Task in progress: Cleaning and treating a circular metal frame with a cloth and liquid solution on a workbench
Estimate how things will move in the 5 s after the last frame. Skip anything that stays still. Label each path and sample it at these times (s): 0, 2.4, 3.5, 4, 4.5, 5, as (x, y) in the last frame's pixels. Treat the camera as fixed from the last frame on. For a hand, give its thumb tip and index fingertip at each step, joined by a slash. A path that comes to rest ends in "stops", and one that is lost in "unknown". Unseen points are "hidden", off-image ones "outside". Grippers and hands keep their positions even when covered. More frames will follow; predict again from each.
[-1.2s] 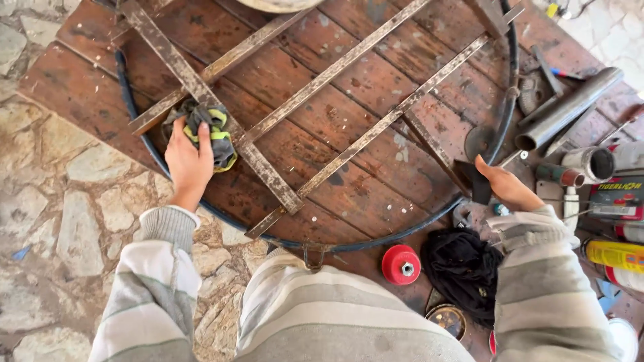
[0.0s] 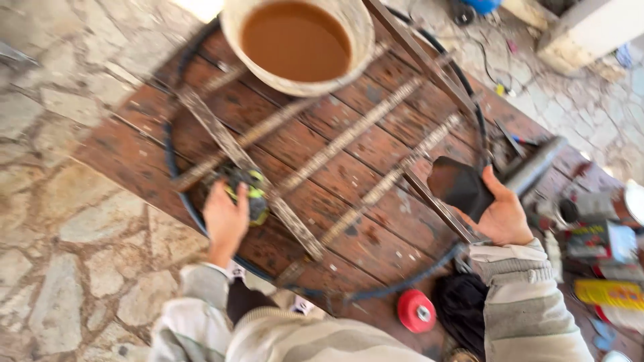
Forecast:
black sandpaper piece: (459, 187) (342, 66) (444, 213) (464, 234) (472, 236) (454, 221)
right hand: (487, 167)/(457, 168) (374, 66)/(355, 67) (448, 189)/(444, 202) (467, 211)/(458, 221) (480, 217)/(468, 218) (461, 203)/(452, 213)

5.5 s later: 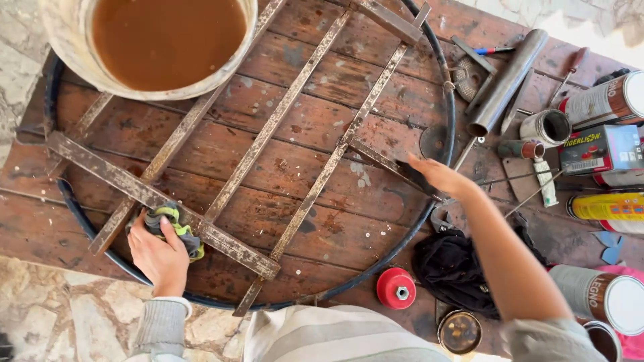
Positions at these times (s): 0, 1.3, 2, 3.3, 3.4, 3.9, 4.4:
black sandpaper piece: (416, 177) (381, 155) (383, 157) (373, 155) (381, 157) (374, 157) (376, 159)
right hand: (406, 156)/(409, 169) (377, 135)/(378, 149) (369, 140)/(378, 135) (366, 129)/(368, 148) (374, 139)/(375, 150) (372, 144)/(374, 153) (367, 141)/(375, 149)

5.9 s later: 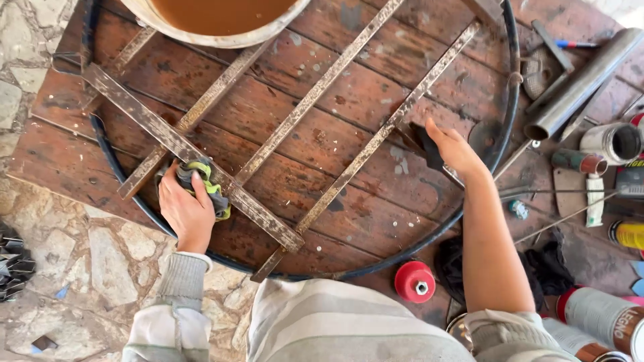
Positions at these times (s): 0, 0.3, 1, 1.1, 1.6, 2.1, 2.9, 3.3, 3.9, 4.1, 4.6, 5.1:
black sandpaper piece: (428, 147) (435, 153) (462, 172) (466, 180) (466, 180) (460, 175) (473, 185) (470, 179) (455, 167) (465, 181) (439, 156) (436, 156)
right hand: (433, 133)/(429, 148) (448, 145)/(438, 151) (470, 154)/(460, 169) (466, 158)/(458, 169) (470, 168)/(461, 175) (469, 162)/(457, 160) (479, 165)/(472, 189) (475, 173)/(472, 185) (452, 148)/(452, 158) (460, 158)/(457, 169) (439, 140)/(440, 156) (437, 142)/(434, 142)

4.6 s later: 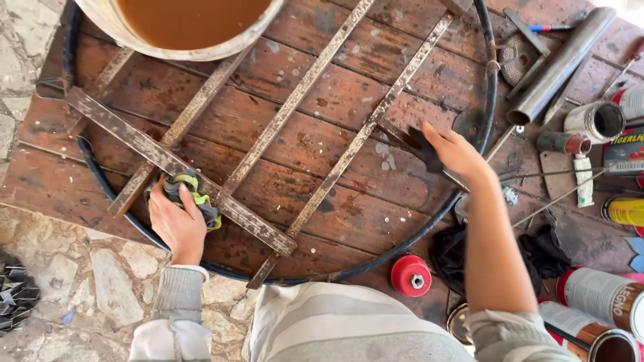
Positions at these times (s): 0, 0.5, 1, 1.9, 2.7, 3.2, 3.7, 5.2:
black sandpaper piece: (426, 150) (422, 150) (426, 148) (404, 133) (403, 133) (416, 138) (416, 127) outside
right hand: (423, 133)/(427, 149) (422, 136)/(419, 136) (412, 124)/(410, 123) (400, 110)/(402, 125) (392, 108)/(396, 125) (412, 112)/(417, 132) (428, 104)/(419, 107) outside/(215, 4)

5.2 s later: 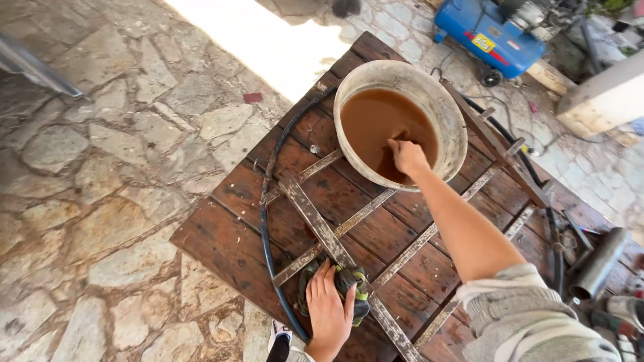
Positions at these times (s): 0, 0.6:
black sandpaper piece: (397, 141) (421, 97)
right hand: (392, 138)/(394, 152) (428, 105)/(429, 132)

